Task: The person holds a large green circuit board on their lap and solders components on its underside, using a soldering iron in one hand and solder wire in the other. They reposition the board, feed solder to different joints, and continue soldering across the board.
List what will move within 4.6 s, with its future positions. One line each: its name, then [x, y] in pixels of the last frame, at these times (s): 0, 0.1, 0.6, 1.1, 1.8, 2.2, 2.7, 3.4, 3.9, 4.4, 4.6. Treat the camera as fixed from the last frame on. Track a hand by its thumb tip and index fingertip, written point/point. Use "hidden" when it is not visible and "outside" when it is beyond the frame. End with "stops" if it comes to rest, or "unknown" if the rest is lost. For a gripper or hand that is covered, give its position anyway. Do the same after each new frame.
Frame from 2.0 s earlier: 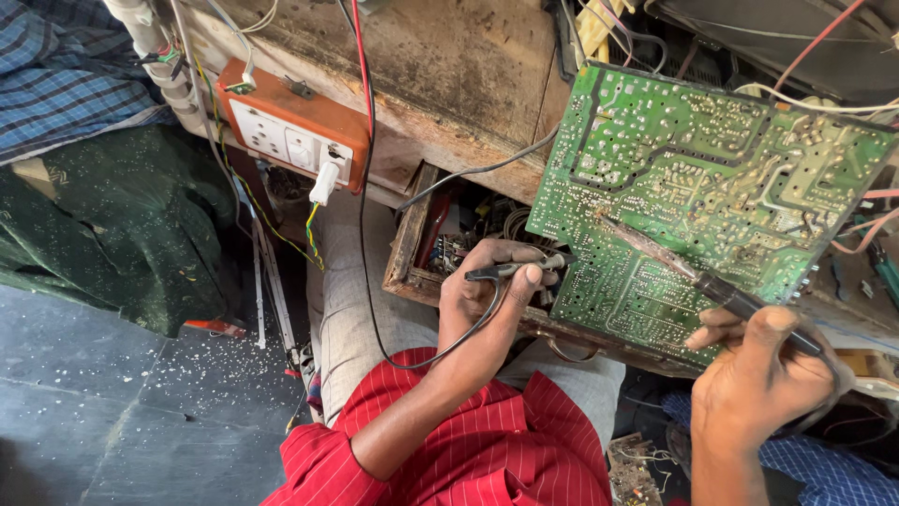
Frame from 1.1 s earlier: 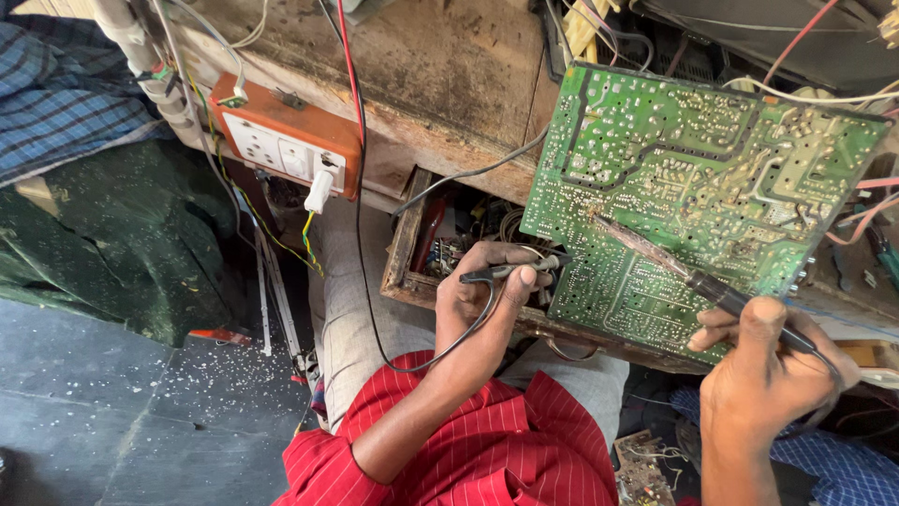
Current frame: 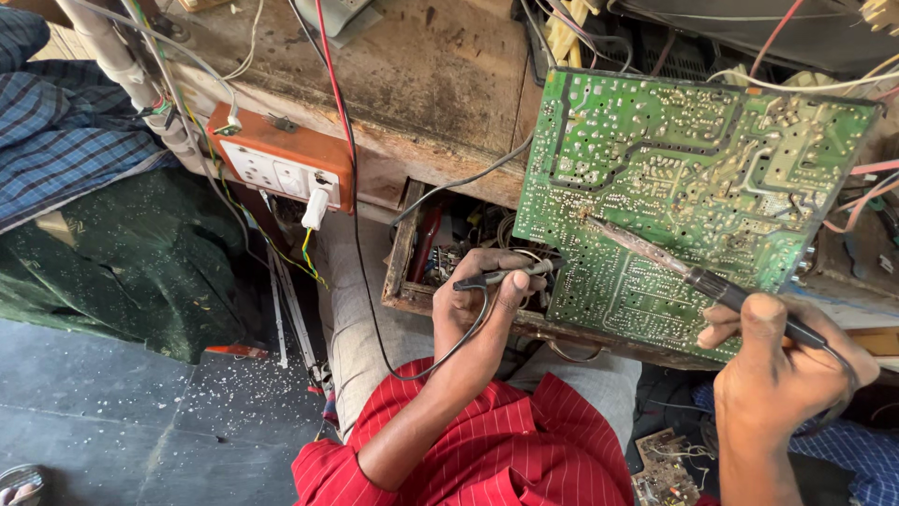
soldering iron with black handle: [702, 280] [700, 283] [696, 280] [696, 283] [692, 284] [684, 288] [687, 292] stops
right hand: [757, 292]/[738, 314] [756, 294]/[738, 313] [747, 291]/[727, 314] [751, 302]/[729, 323] [737, 302]/[723, 315] [699, 300]/[728, 283] [701, 305]/[724, 286] [691, 315]/[716, 298] [698, 319]/[718, 300] [707, 313]/[717, 302] [713, 316]/[719, 303]

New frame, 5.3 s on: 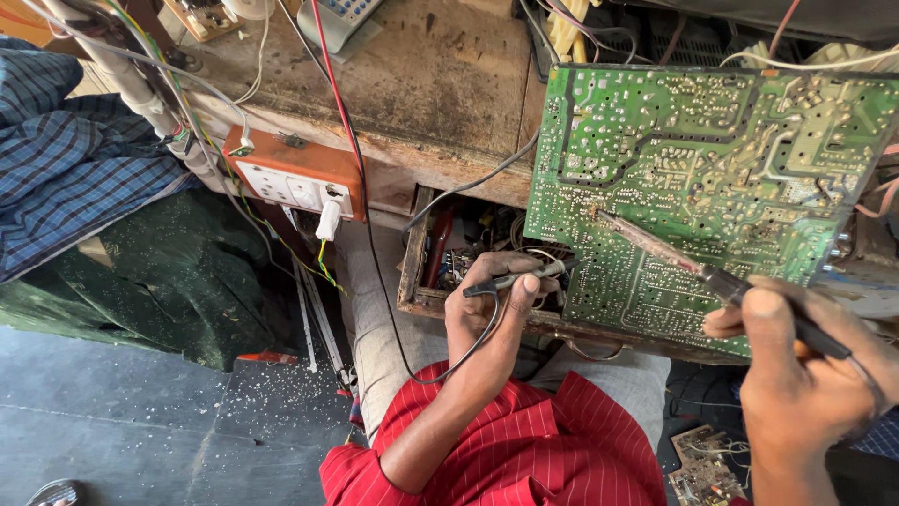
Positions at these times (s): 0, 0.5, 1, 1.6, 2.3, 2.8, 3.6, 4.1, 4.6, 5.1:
soldering iron with black handle: [722, 282] [722, 275] [727, 278] [721, 278] [715, 277] [718, 278] [713, 276] [709, 285] [663, 307] [646, 313]
right hand: [766, 296]/[756, 293] [771, 283]/[756, 287] [772, 286]/[755, 297] [769, 291]/[756, 295] [767, 290]/[754, 293] [769, 291]/[755, 291] [761, 289]/[749, 288] [752, 294]/[746, 292] [674, 335]/[701, 318] [660, 334]/[687, 331]

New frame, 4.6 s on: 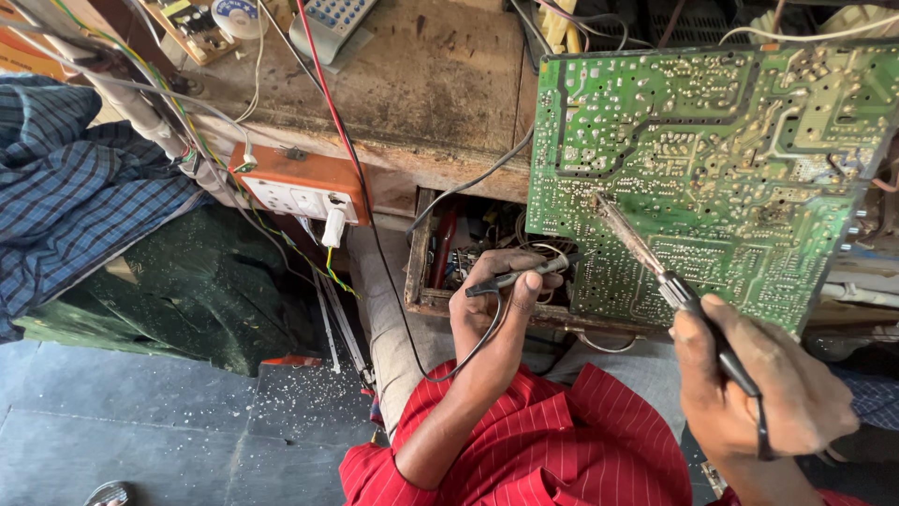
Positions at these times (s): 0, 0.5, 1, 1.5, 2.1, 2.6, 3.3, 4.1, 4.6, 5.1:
soldering iron with black handle: [678, 294] [660, 300] [729, 269] [688, 288] [722, 275] [688, 282] [696, 284] [691, 286] [691, 282] [684, 289]
right hand: [691, 322]/[719, 303] [675, 321]/[705, 316] [749, 300]/[779, 276] [693, 317]/[717, 296] [733, 302]/[752, 283] [699, 304]/[728, 279] [708, 308]/[732, 284] [697, 318]/[715, 295] [705, 311]/[720, 287] [703, 322]/[716, 292]

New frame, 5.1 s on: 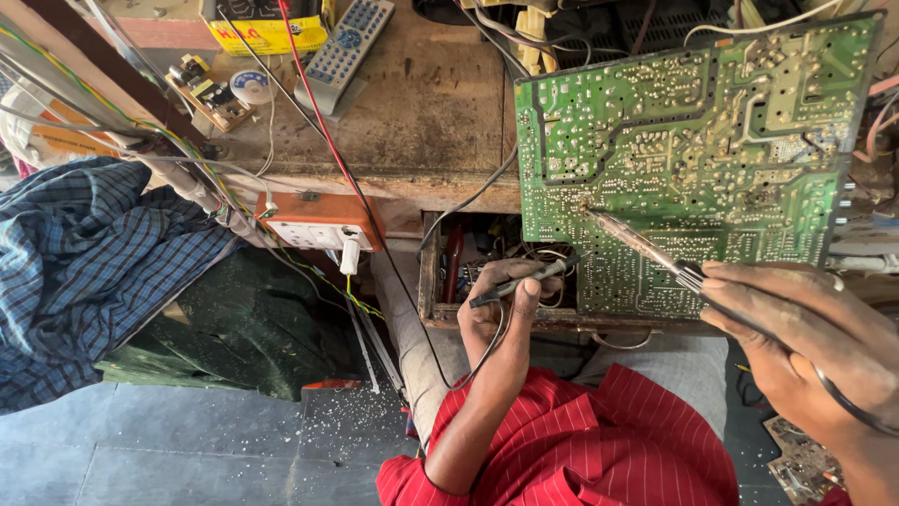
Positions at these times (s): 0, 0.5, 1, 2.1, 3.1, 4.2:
soldering iron with black handle: [691, 278] [692, 276] [688, 282] [702, 262] outside hidden
multimeter probe with black lead: [524, 281] [524, 280] [522, 283] [518, 283] [417, 277] [566, 297]
left hand: [531, 282]/[536, 269] [533, 283]/[536, 268] [531, 283]/[533, 270] [524, 287]/[527, 274] [397, 283]/[414, 258] [582, 295]/[573, 277]
right hand: [716, 309]/[723, 278] [702, 309]/[712, 276] [711, 316]/[719, 282] [725, 291]/[729, 256] outside unknown

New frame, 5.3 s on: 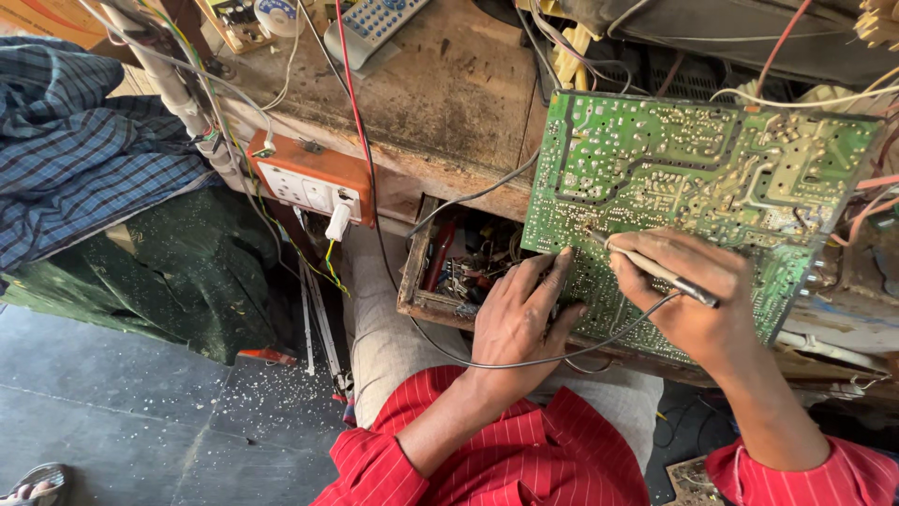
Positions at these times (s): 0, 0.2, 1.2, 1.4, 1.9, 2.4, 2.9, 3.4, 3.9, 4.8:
multimeter probe with black lead: [652, 267] [653, 268] [655, 275] [651, 275] [654, 275] [634, 291] [617, 292] [630, 298] [642, 285] [646, 275]
right hand: [617, 256]/[619, 238] [622, 256]/[624, 239] [622, 255]/[628, 240] [620, 255]/[624, 240] [620, 254]/[626, 241] [613, 272]/[610, 251] [604, 282]/[599, 256] [613, 280]/[610, 259] [617, 272]/[617, 245] [608, 266]/[612, 239]

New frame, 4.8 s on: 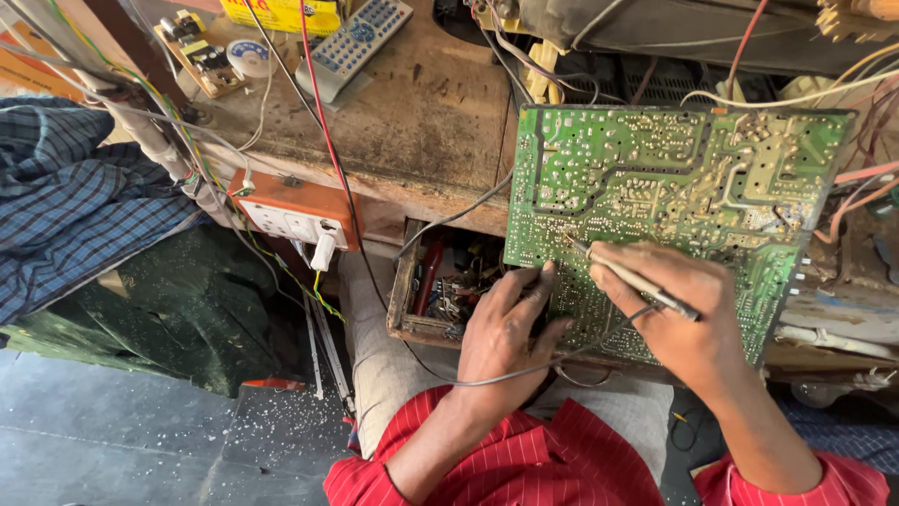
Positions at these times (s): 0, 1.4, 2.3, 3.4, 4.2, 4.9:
multimeter probe with black lead: [635, 280] [637, 271] [710, 273] [641, 195] [644, 176] [635, 184]
left hand: [564, 322]/[550, 271] [535, 269]/[554, 234] [532, 284]/[528, 275] [565, 290]/[554, 265] [579, 300]/[572, 238] [578, 298]/[570, 241]
right hand: [597, 273]/[598, 245] [594, 264]/[596, 250] [665, 269]/[656, 253] [597, 205]/[606, 205] [597, 197]/[602, 196] [592, 195]/[606, 198]

